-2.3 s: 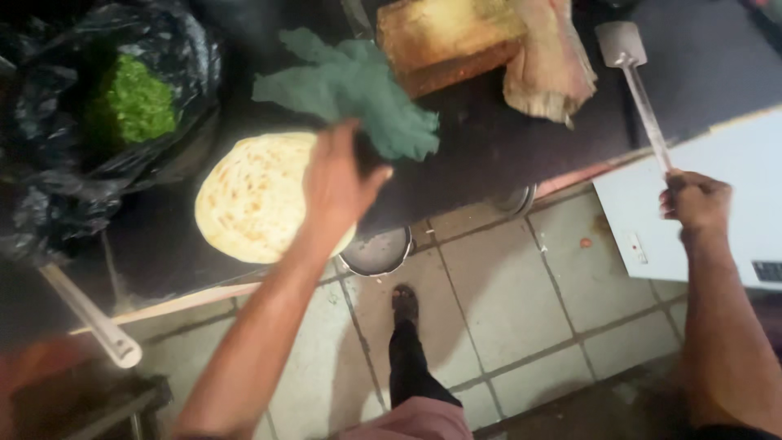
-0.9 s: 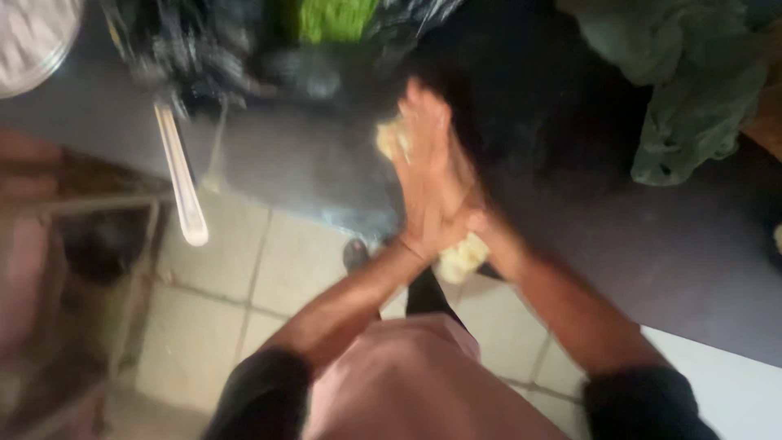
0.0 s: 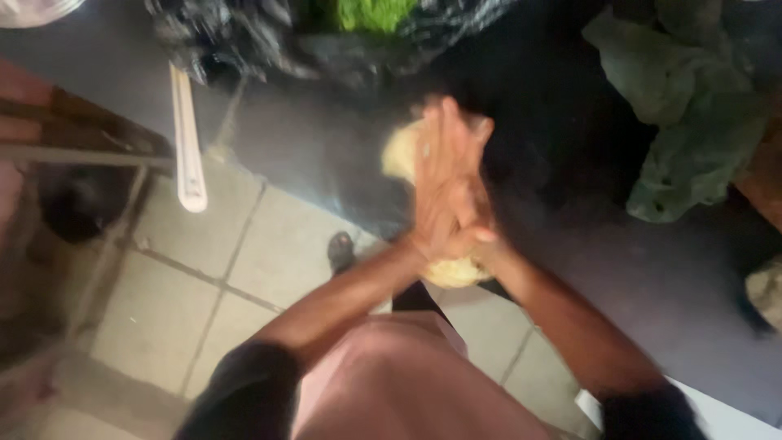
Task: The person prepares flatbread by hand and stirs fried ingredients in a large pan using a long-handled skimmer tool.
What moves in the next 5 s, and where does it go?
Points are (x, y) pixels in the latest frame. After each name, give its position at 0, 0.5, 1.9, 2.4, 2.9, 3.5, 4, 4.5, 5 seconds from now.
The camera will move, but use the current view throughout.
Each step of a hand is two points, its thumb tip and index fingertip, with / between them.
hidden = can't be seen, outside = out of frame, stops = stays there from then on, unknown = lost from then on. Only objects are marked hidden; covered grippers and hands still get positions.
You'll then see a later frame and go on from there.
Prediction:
round flatbread: (433, 203) (462, 198) outside outside outside hidden hidden hidden hidden
left hand: (470, 204)/(418, 112) (470, 197)/(398, 105) outside outside outside outside outside outside outside
right hand: (503, 169)/(493, 101) (616, 173)/(578, 103) outside outside outside outside outside outside outside

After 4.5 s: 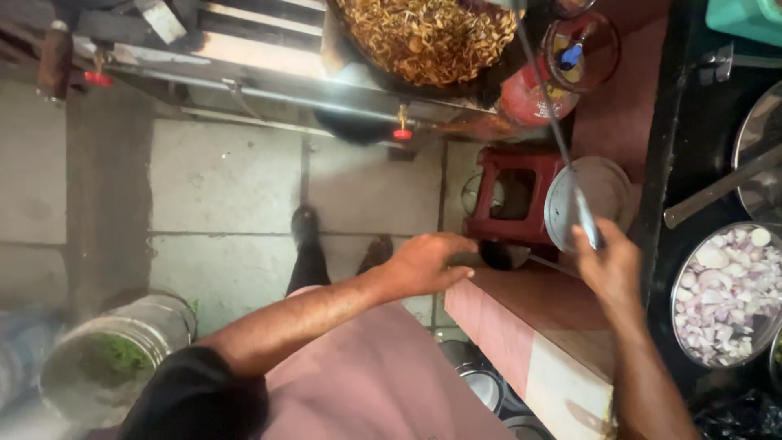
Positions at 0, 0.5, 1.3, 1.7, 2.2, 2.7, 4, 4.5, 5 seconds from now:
large long-handled skimmer: (541, 86) (635, 49) (623, 54) (538, 84) (510, 75) (537, 80) (518, 107) (503, 106) (504, 105)
small perforated steel skimmer: (731, 182) (731, 182) (731, 182) (731, 182) (731, 182) (731, 182) outside outside outside
heap of fried onions: (428, 37) (428, 37) (428, 37) (416, 8) outside outside outside (438, 16) (452, 20)
left hand: (469, 275)/(474, 249) (562, 224)/(569, 203) (729, 184)/(718, 198) (658, 192)/(661, 201) (594, 187)/(600, 192) (576, 202)/(577, 209) (564, 202)/(573, 216) (567, 201)/(582, 219) (559, 209)/(560, 223)
right hand: (582, 231)/(589, 223) (642, 228)/(638, 225) (711, 221)/(708, 225) (668, 222)/(665, 230) (593, 217)/(594, 228) (570, 225)/(556, 214) (751, 294)/(764, 267) (634, 40)/(628, 16) outside

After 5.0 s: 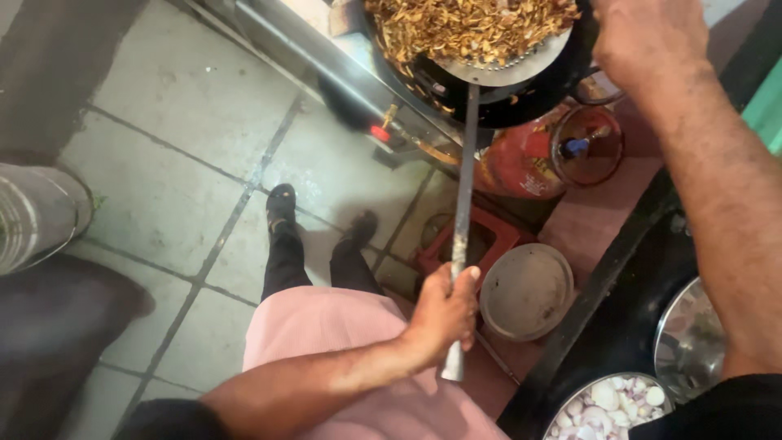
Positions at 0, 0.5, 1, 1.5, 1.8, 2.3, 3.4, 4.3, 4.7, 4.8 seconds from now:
large long-handled skimmer: (470, 132) (462, 130) (464, 128) (468, 130) (463, 130) (463, 130) (452, 120) (445, 122) stops
small perforated steel skimmer: (600, 4) outside outside outside (558, 2) outside (595, 4) outside outside outside
heap of fried onions: (470, 27) (475, 13) (487, 28) (486, 22) (491, 13) (480, 7) stops
left hand: (474, 268)/(469, 283) (456, 264)/(450, 281) (459, 260)/(457, 285) (460, 260)/(457, 284) (450, 259)/(448, 283) (450, 261)/(445, 285) (418, 251)/(406, 277) (421, 259)/(407, 283) (415, 262)/(401, 278) (410, 264)/(396, 279)
right hand: (624, 31)/(602, 4) (639, 41)/(632, 12) (639, 60)/(597, 32) (642, 3)/outside (677, 69)/(632, 34) outside (613, 78)/(615, 54) (602, 35)/(599, 12) (593, 56)/(584, 28) (585, 87)/(583, 59)

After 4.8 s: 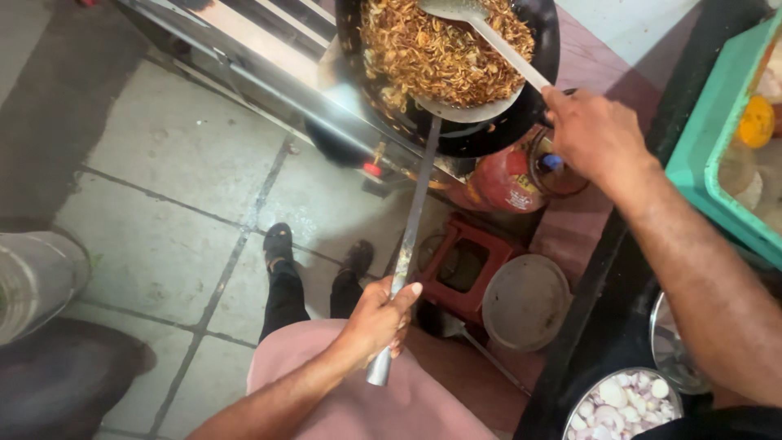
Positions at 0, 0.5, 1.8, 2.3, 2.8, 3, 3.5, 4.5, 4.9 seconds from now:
large long-handled skimmer: (429, 156) (428, 157) (414, 157) (414, 158) (411, 154) (411, 154) (410, 155) (418, 132) (420, 116)
small perforated steel skimmer: (501, 46) (518, 49) (530, 139) (513, 93) (524, 57) (465, 47) (486, 50) (574, 76) (554, 76)
heap of fried onions: (447, 51) (450, 48) (448, 54) (443, 52) (438, 46) (438, 48) (445, 56) (463, 26) (464, 11)
left hand: (417, 286)/(406, 302) (408, 296)/(397, 312) (384, 303)/(376, 314) (385, 301)/(375, 310) (387, 295)/(379, 303) (387, 293)/(383, 301) (383, 292)/(378, 302) (386, 267)/(381, 276) (391, 249)/(384, 259)
right hand: (549, 117)/(545, 93) (573, 139)/(571, 109) (523, 201)/(521, 180) (510, 185)/(518, 161) (544, 166)/(546, 134) (524, 137)/(507, 105) (563, 148)/(534, 107) (550, 187)/(549, 164) (553, 149)/(541, 155)

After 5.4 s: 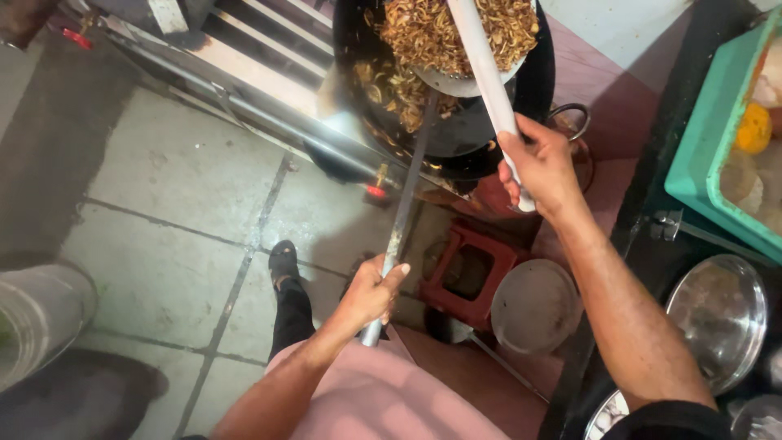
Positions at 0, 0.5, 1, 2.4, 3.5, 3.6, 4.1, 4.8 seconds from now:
small perforated steel skimmer: (480, 55) (477, 86) (481, 95) (498, 79) (485, 111) (482, 112) (501, 100) (514, 71)
heap of fried onions: (455, 34) (470, 43) (467, 49) (457, 55) (445, 57) (443, 58) (442, 46) (459, 47)
right hand: (501, 135)/(492, 126) (505, 165)/(505, 145) (509, 168)/(503, 155) (514, 127)/(506, 131) (506, 179)/(505, 204) (504, 180)/(501, 203) (523, 175)/(516, 199) (530, 113)/(526, 144)

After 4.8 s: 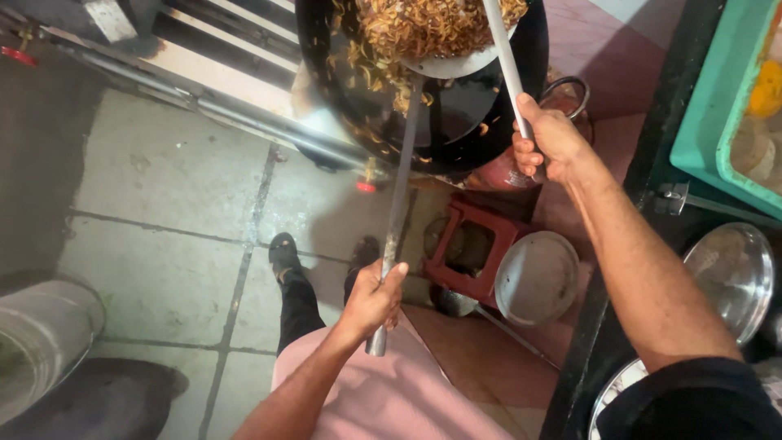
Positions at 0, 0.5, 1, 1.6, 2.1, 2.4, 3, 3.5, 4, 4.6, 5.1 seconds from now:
large long-handled skimmer: (412, 117) (417, 121) (412, 121) (411, 121) (412, 122) (412, 131) (411, 133) (413, 124) (429, 123) (414, 153) (421, 137)
small perforated steel skimmer: (503, 46) (498, 56) (505, 22) (471, 28) (504, 49) (482, 112) (478, 117) (605, 113) (517, 133) (662, 323) (682, 330)
heap of fried onions: (440, 27) (440, 36) (439, 15) (435, 24) (441, 21) (409, 43) (397, 73) (438, 57) (428, 21) (429, 39) (435, 51)
right hand: (523, 93)/(521, 127) (515, 100)/(512, 135) (530, 72)/(530, 112) (495, 62)/(495, 95) (535, 133)/(536, 176) (513, 182)/(510, 204) (508, 176)/(506, 201) (605, 208)/(600, 194) (537, 221)/(549, 202) (607, 365)/(627, 367) (628, 353)/(651, 355)

